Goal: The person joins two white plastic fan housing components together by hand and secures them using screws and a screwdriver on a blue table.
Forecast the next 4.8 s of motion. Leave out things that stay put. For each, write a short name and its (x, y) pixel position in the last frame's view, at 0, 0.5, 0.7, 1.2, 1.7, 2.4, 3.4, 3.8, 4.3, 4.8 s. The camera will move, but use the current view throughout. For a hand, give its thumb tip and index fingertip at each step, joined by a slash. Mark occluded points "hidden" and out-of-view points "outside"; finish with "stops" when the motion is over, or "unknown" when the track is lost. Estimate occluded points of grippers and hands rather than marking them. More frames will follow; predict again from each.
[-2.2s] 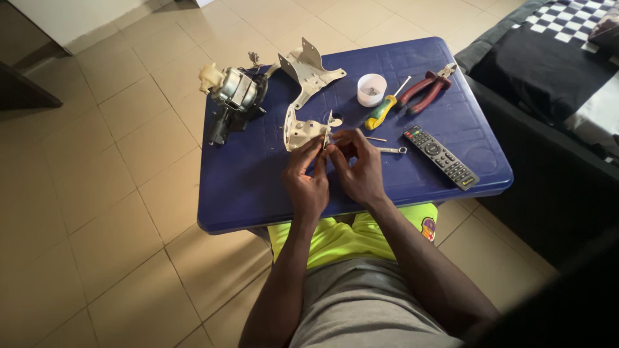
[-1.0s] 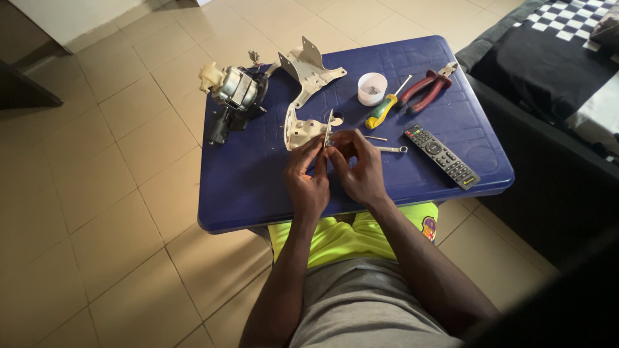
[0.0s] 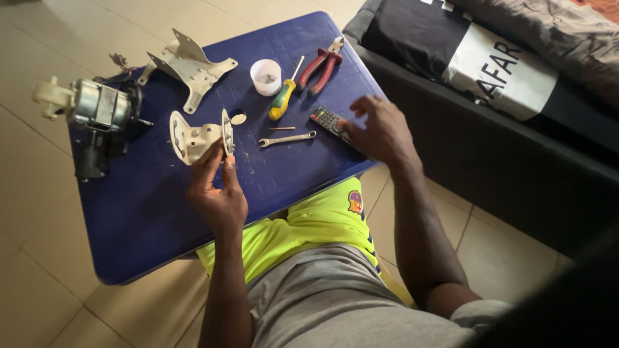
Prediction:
black remote control: (343, 132) (355, 115) (349, 123) (343, 131) (341, 133) (341, 132) (341, 131) (340, 132) (343, 124) (352, 128)
right hand: (345, 121)/(356, 106) (353, 117)/(347, 113) (353, 128)/(336, 115) (348, 136)/(330, 123) (346, 139)/(330, 127) (344, 139)/(330, 128) (344, 138)/(331, 121) (344, 139)/(330, 115) (336, 121)/(340, 114) (338, 134)/(351, 111)

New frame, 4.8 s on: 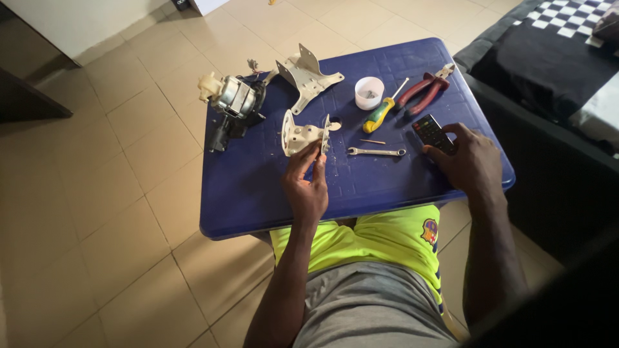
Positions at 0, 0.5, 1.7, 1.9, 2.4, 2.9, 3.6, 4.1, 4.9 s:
right hand: (426, 152)/(445, 132) (409, 132)/(416, 120) (328, 150)/(330, 142) (328, 149)/(331, 141) (328, 154)/(333, 141) (328, 152)/(333, 139) (329, 149)/(335, 140) (329, 150)/(330, 142) (331, 149)/(334, 139)

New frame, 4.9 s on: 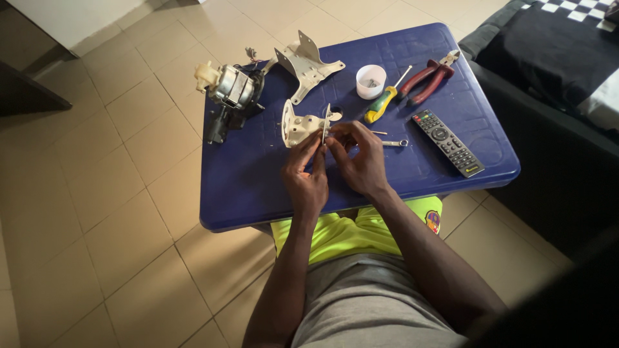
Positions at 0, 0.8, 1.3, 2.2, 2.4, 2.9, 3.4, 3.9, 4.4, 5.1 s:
white plastic fan bracket with slotted round flanges: (305, 126) (304, 126) (304, 125) (304, 127) (305, 126) (301, 125) (291, 126) stops
silver combination wrench: (386, 143) (386, 143) (386, 143) (386, 143) (386, 143) (356, 155) (253, 171) (231, 173) (216, 183) (211, 182)
left hand: (322, 147)/(321, 130) (322, 148)/(321, 130) (322, 147)/(321, 130) (323, 147)/(321, 132) (325, 147)/(321, 133) (322, 143)/(317, 130) (312, 143)/(307, 131) stops
right hand: (330, 140)/(333, 130) (329, 141)/(330, 134) (328, 141)/(330, 132) (331, 140)/(331, 132) (373, 131)/(370, 127) (387, 153)/(381, 141) (333, 143)/(331, 142) (322, 152)/(314, 148) (324, 161)/(305, 148) (322, 160)/(313, 159)

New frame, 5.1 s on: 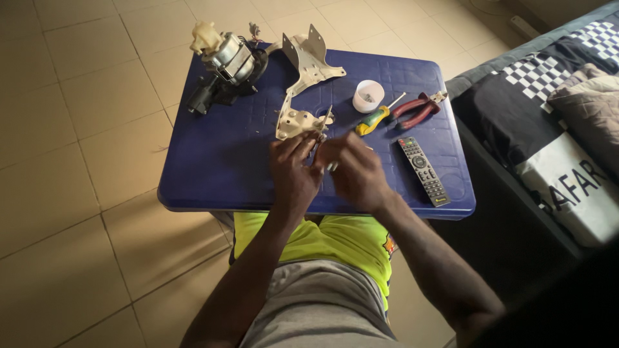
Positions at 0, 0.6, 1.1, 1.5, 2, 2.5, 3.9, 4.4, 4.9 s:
white plastic fan bracket with slotted round flanges: (302, 122) (300, 123) (301, 122) (302, 122) (307, 123) (318, 124) (325, 121) (345, 116) (314, 226)
silver combination wrench: (329, 159) (343, 147) (324, 169) (324, 167) (324, 161) (330, 153) (371, 155) (363, 165) (363, 165)
small translucent plastic cup: (368, 97) (368, 97) (368, 97) (368, 97) (368, 97) (368, 97) (368, 97) (368, 97) (353, 126)
left hand: (322, 146)/(317, 132) (327, 146)/(316, 133) (324, 143)/(318, 130) (325, 142)/(320, 136) (327, 147)/(319, 141) (325, 147)/(319, 139) (322, 142)/(317, 130) (309, 136)/(310, 123) (353, 110)/(352, 106)
right hand: (326, 162)/(321, 159) (342, 140)/(339, 136) (326, 179)/(317, 171) (323, 178)/(315, 165) (310, 166)/(326, 110) (315, 150)/(323, 124) (368, 159)/(369, 146) (379, 140)/(380, 135) (362, 148)/(364, 112)

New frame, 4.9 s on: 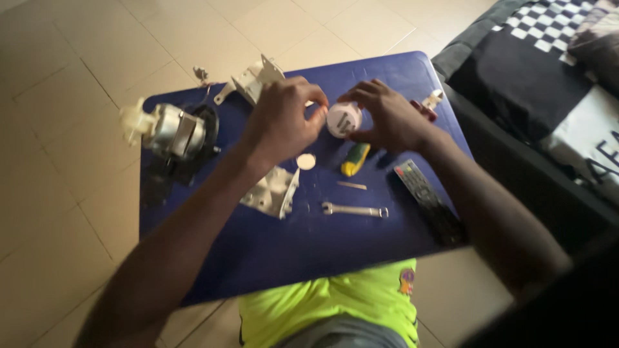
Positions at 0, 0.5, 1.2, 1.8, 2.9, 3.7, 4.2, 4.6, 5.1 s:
small translucent plastic cup: (343, 119) (338, 137) (352, 163) (352, 82) stops
left hand: (323, 107)/(322, 104) (324, 138)/(330, 132) (351, 160)/(353, 156) (349, 146)/(354, 143) (353, 148)/(356, 142) (348, 151)/(348, 146) (345, 150)/(345, 149) (346, 150)/(347, 149) (349, 151)/(349, 144)
right hand: (350, 140)/(342, 104) (343, 165)/(337, 114) (353, 186)/(358, 135) (363, 154)/(351, 142) (362, 152)/(363, 143) (355, 151)/(355, 146) stops

